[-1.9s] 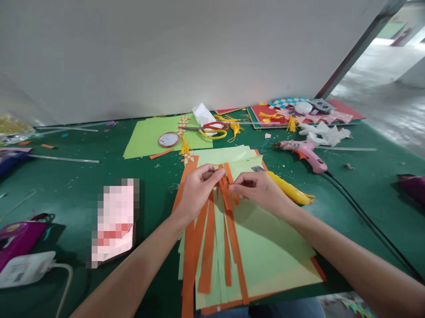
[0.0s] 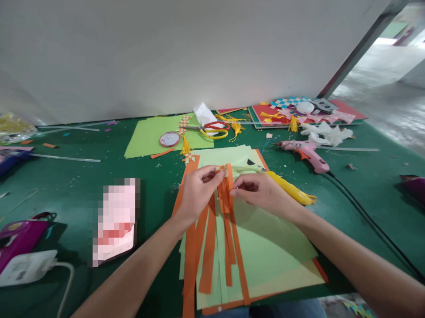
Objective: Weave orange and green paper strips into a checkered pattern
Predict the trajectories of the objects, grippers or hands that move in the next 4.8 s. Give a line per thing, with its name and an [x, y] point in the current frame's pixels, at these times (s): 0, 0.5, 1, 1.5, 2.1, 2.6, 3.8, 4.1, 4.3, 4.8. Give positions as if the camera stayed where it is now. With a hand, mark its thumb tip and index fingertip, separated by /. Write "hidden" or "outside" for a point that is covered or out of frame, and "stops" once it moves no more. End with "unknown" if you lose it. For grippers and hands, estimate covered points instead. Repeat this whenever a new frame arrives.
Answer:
orange and green paper strip weave: [225, 178] [233, 177] [236, 179] [238, 181] [237, 180] stops
left hand: [226, 172]/[219, 185] [231, 181]/[233, 184] [235, 183]/[236, 188] [237, 184]/[237, 190] [234, 184]/[236, 186] stops
right hand: [231, 191]/[236, 197] [254, 167]/[253, 170] [250, 170]/[249, 173] [252, 168]/[250, 170] [246, 173]/[247, 173] [242, 176]/[245, 177] [259, 154]/[251, 174] [251, 163]/[250, 177] [249, 167]/[249, 176] [249, 168]/[246, 173]

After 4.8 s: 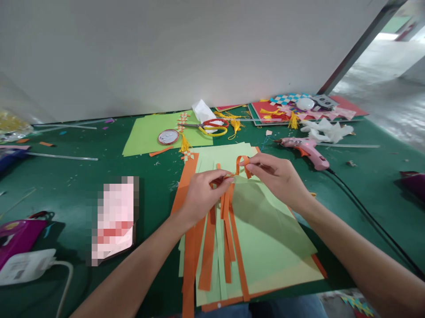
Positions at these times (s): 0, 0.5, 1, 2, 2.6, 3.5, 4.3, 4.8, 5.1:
left hand: [232, 179]/[233, 182] [232, 179]/[232, 183] [232, 180]/[232, 183] [232, 179]/[232, 182] [229, 175]/[224, 185] [230, 174]/[221, 184] stops
right hand: [248, 166]/[245, 171] [244, 168]/[242, 174] [245, 169]/[242, 172] [244, 171]/[244, 170] [245, 173]/[245, 175] [248, 168]/[246, 172] [256, 163]/[249, 170] [251, 163]/[254, 172] [251, 163]/[255, 175]

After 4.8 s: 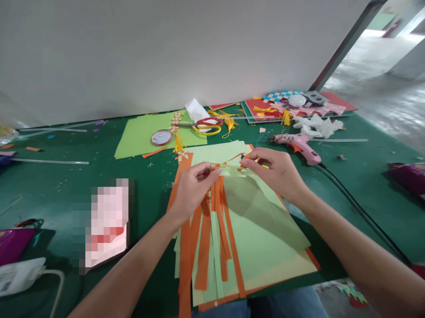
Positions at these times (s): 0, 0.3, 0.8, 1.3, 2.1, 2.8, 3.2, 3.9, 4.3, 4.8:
right hand: [243, 162]/[247, 170] [243, 161]/[248, 173] [245, 162]/[243, 167] [245, 164]/[242, 168] [244, 164]/[242, 166] [247, 162]/[242, 164] [247, 162]/[243, 164] [241, 166]/[241, 164] [238, 171]/[241, 165] [239, 170]/[241, 170]

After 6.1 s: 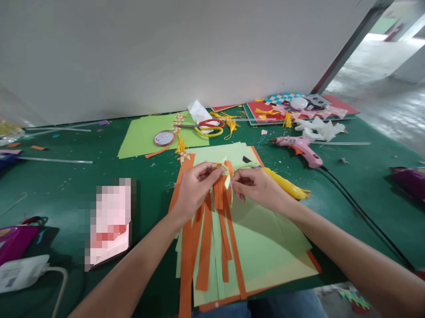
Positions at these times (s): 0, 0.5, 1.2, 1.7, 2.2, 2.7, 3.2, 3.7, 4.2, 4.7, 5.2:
left hand: [225, 170]/[220, 177] [223, 169]/[220, 177] [222, 168]/[220, 167] [221, 170]/[221, 166] [222, 171]/[223, 170] [223, 172]/[225, 171] [224, 171]/[225, 171] [225, 171]/[223, 170] [222, 168]/[220, 165] [219, 166]/[218, 164] [216, 162]/[212, 168]
right hand: [231, 186]/[235, 192] [229, 186]/[238, 193] [243, 170]/[249, 180] [246, 164]/[255, 177] [253, 156]/[261, 165] [261, 145]/[269, 157] [261, 143]/[262, 152] [261, 144]/[266, 157] [258, 149]/[259, 158] [249, 157]/[251, 164] [241, 171]/[242, 176]

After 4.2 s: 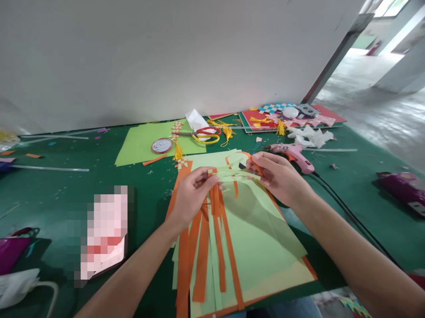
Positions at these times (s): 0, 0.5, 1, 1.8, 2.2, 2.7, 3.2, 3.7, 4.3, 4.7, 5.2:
left hand: [219, 176]/[217, 173] [216, 174]/[215, 172] [213, 170]/[209, 176] [213, 170]/[213, 174] [214, 170]/[210, 177] [216, 172]/[214, 173] [217, 172]/[213, 166] [216, 172]/[212, 165] [214, 171]/[210, 166] stops
right hand: [252, 157]/[254, 166] [244, 165]/[246, 172] [237, 179]/[238, 183] [231, 181]/[231, 187] [229, 185]/[230, 189] [226, 186]/[227, 192] [227, 184]/[229, 190] [227, 184]/[229, 189] [228, 186]/[231, 191] [245, 169]/[252, 177] [249, 166]/[254, 167]

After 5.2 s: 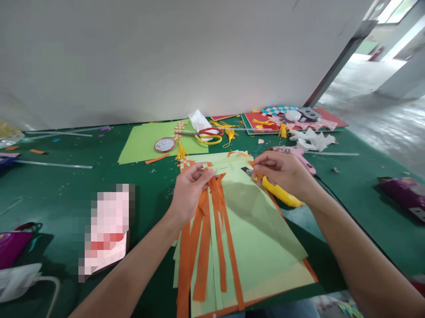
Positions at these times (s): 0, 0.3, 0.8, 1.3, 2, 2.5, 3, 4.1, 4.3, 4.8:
left hand: [214, 170]/[210, 167] [215, 171]/[211, 167] [214, 171]/[208, 166] [213, 170]/[208, 166] [215, 171]/[211, 167] [215, 170]/[210, 167] [218, 172]/[212, 168] [218, 173]/[216, 169] [220, 174]/[217, 170] [223, 176]/[221, 177]
right hand: [252, 167]/[256, 168] [256, 162]/[258, 165] [257, 161]/[258, 165] [255, 164]/[255, 167] [244, 173]/[252, 181] [234, 179]/[237, 187] [232, 178]/[237, 189] [236, 173]/[236, 188] [233, 177]/[237, 196] [230, 182]/[236, 196]

